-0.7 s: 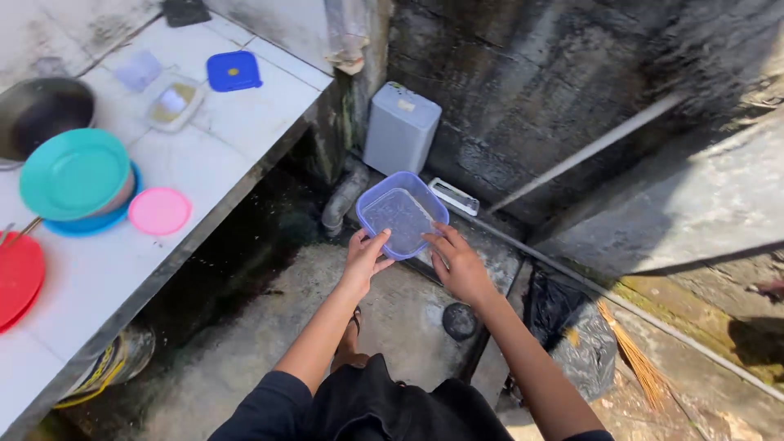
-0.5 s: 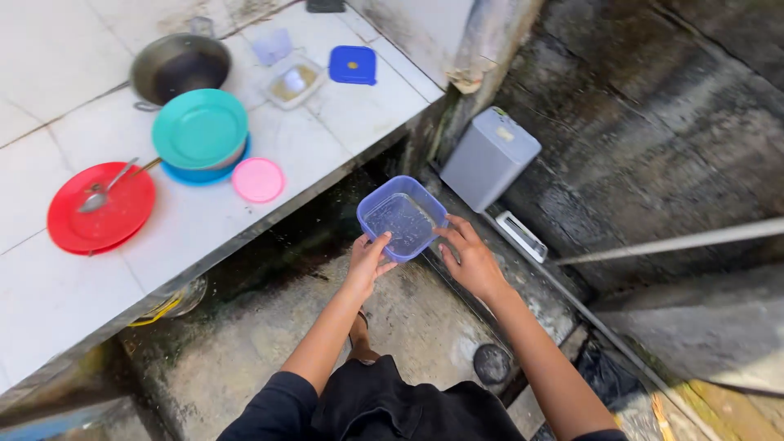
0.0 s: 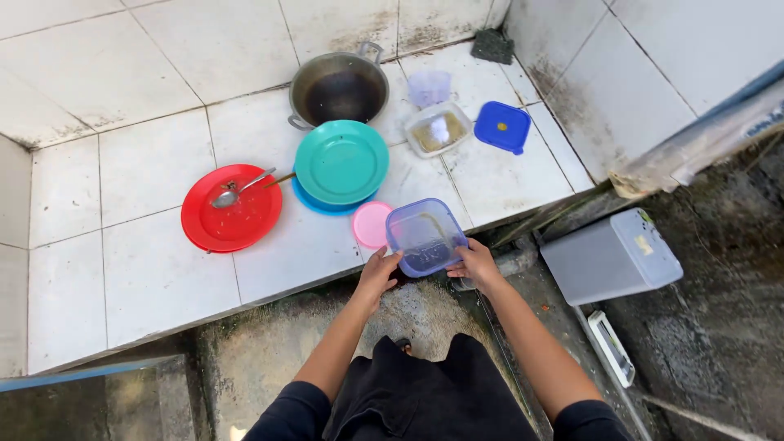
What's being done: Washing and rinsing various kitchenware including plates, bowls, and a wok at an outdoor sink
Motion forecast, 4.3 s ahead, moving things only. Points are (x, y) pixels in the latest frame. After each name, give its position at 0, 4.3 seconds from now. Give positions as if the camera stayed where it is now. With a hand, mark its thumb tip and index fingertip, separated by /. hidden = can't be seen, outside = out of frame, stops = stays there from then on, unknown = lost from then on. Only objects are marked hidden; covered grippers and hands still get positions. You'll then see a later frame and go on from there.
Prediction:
translucent purple square container: (425, 236) (439, 155)
yellowish dish sponge: (439, 130) (454, 174)
clear rectangular soap tub: (437, 130) (463, 163)
left hand: (404, 251)/(388, 250) (345, 297)/(345, 305)
right hand: (458, 248)/(461, 240) (450, 188)/(452, 169)

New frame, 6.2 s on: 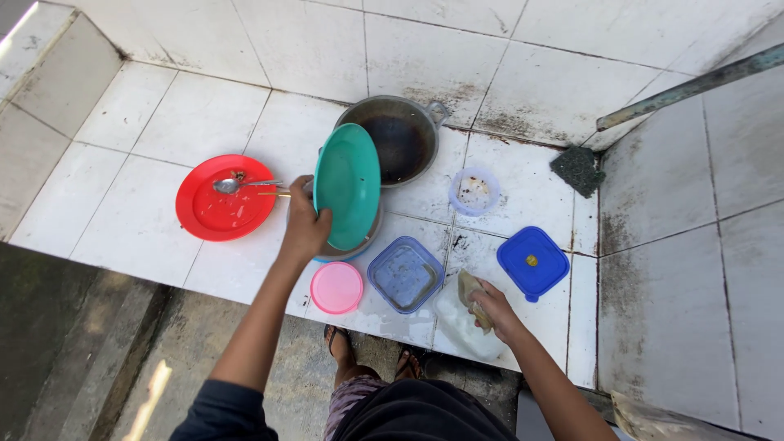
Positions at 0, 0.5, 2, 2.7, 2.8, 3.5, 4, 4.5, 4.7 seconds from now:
teal plastic plate: (348, 186) (449, 230) (450, 226) (446, 217) (450, 213) (459, 215) (462, 196) (454, 224) (443, 192)
yellowish dish sponge: (474, 299) (437, 251) (440, 250) (497, 214) (524, 214) (454, 197) (445, 210) (454, 178) (518, 177)
left hand: (321, 213)/(309, 180) (415, 266)/(404, 236) (418, 261)/(415, 238) (422, 188)/(402, 181) (407, 190)/(403, 192) (410, 192)/(418, 222) (397, 184)/(411, 213) (418, 194)/(406, 224) (378, 183)/(384, 217)
right hand: (466, 296)/(467, 278) (442, 267)/(426, 243) (433, 256)/(423, 233) (469, 228)/(483, 212) (492, 209)/(506, 204) (433, 190)/(442, 199) (419, 205)/(429, 180) (417, 176)/(430, 166) (503, 135)/(486, 144)

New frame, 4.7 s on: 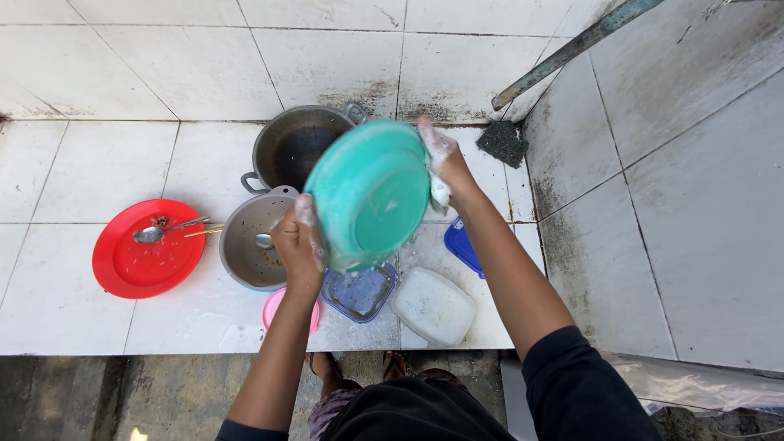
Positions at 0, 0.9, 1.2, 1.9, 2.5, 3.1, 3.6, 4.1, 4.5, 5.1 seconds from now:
translucent purple square container: (360, 289) (360, 289) (360, 289) (360, 289) (360, 289) (360, 289) (360, 289) (360, 289) (360, 289) (352, 270)
teal plastic plate: (369, 196) (442, 221) stops
yellowish dish sponge: (437, 165) (455, 253) (423, 294) (429, 303) (413, 255) (433, 257) (413, 248) (428, 250) (429, 273) (420, 307)
silver spoon: (270, 243) (270, 243) (271, 246) (289, 223) (346, 238) (439, 263) (428, 254) (433, 245) (428, 245) (427, 220)
left hand: (301, 200)/(316, 233) (333, 296)/(336, 300) (298, 246)/(293, 249) (305, 239)/(309, 227) (414, 278)/(427, 279) (422, 276)/(431, 290) (415, 264)/(412, 292) (404, 273)/(417, 272) (398, 311)/(383, 299) (334, 281)/(341, 282)
right hand: (410, 128)/(402, 138) (437, 257)/(435, 240) (412, 305)/(416, 281) (427, 321)/(423, 295) (413, 274)/(404, 247) (425, 226)/(426, 239) (407, 246)/(417, 235) (425, 222)/(417, 233) (420, 237)/(429, 251) (419, 325)/(433, 312)

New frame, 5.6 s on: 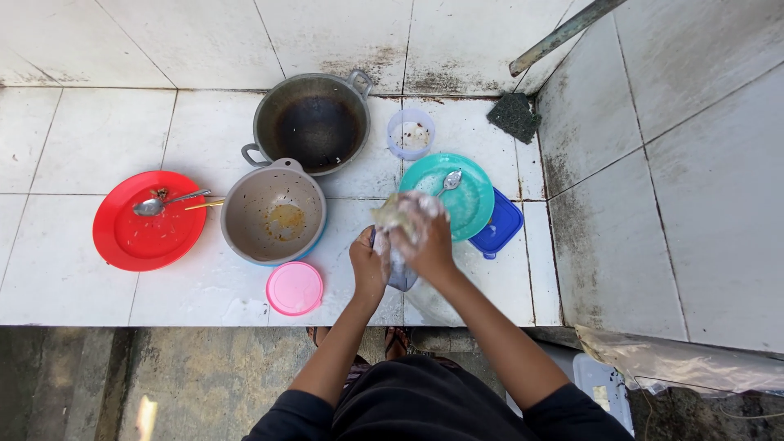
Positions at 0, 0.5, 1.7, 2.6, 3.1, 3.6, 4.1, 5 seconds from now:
translucent purple square container: (399, 260) (395, 213) (403, 225) (407, 220) (403, 209) (391, 222) (382, 223) (411, 212)
yellowish dish sponge: (403, 217) (437, 180) (442, 185) (422, 193) (405, 227) (401, 234) (414, 217) (403, 189)
left hand: (382, 228)/(389, 247) (351, 189)/(365, 192) (361, 184)/(365, 208) (386, 212)/(369, 190) (376, 202)/(360, 172) (369, 198)/(347, 171) (344, 207)/(351, 188) (362, 197)/(358, 185)
right hand: (395, 225)/(400, 203) (423, 193)/(435, 168) (416, 196)/(428, 186) (400, 190)/(410, 180) (393, 257)/(384, 243) (397, 266)/(387, 250) (406, 243)/(408, 233) (392, 178)/(396, 178)

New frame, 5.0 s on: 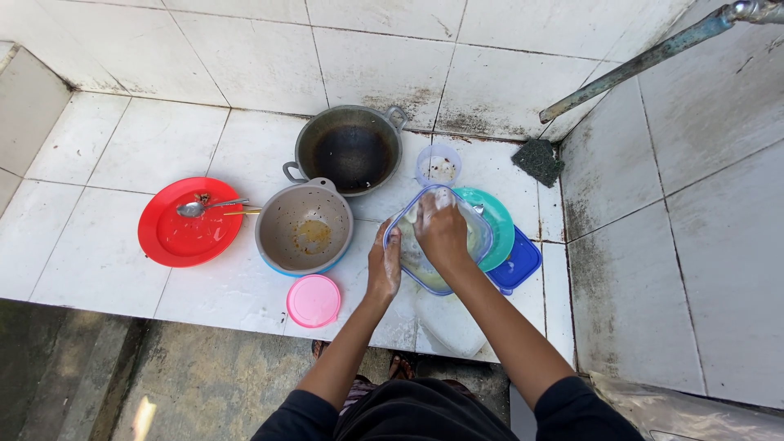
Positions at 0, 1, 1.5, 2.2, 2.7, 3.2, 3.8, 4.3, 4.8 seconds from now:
translucent purple square container: (436, 240) (419, 255) (471, 229) (467, 220) stops
yellowish dish sponge: (431, 217) (427, 270) (470, 243) (456, 305) (457, 306) (462, 308) (466, 316) (457, 304) (487, 231)
beige bowl with tab handle: (304, 228) (304, 228) (304, 228) (248, 232) (229, 284) stops
pair of gold spoons: (245, 212) (245, 212) (245, 212) (245, 212) (245, 212) (245, 212) (276, 196) (332, 150) (494, 209)
left hand: (394, 220)/(389, 210) (395, 230)/(396, 215) (339, 261)/(336, 275) (273, 270)/(262, 272) (264, 312)/(261, 316) (306, 232)/(311, 223) (302, 228)/(297, 220) (353, 212)/(353, 219) (436, 268)/(434, 269)
right hand: (422, 206)/(426, 207) (433, 283)/(418, 275) (462, 265)/(468, 237) (452, 328)/(443, 302) (449, 323)/(448, 295) (451, 329)/(453, 300) (453, 336)/(458, 312) (442, 322)/(453, 301) (521, 220)/(502, 196)

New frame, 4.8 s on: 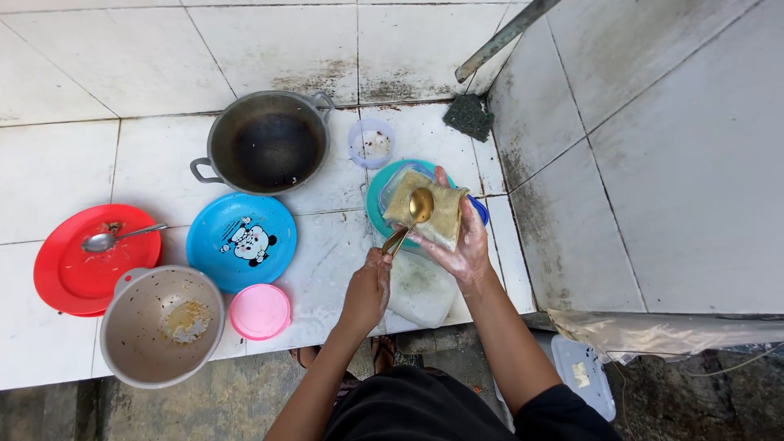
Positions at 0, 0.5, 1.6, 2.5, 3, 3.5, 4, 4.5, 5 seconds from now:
yellowish dish sponge: (428, 211) (428, 222) (398, 222) (411, 199) (414, 192) (405, 202) (397, 202) (419, 209) (410, 211)
pair of gold spoons: (405, 227) (416, 288) (366, 287) (395, 270) (350, 273) (373, 260) (348, 305) (344, 296) (366, 284)
left hand: (385, 259)/(385, 258) (387, 271)/(388, 281) (381, 259)/(384, 266) (398, 250)/(402, 265) (368, 232)/(356, 229) (377, 238)/(387, 242) (385, 239)/(381, 247) (366, 223)/(363, 225) (380, 229)/(376, 223)
right hand: (458, 193)/(436, 171) (422, 224)/(432, 203) (377, 225)/(384, 198) (403, 173)/(407, 190) (395, 189)/(416, 180) (391, 194)/(394, 194) (371, 212)/(389, 197) (442, 180)/(418, 173) (393, 213)/(401, 196)

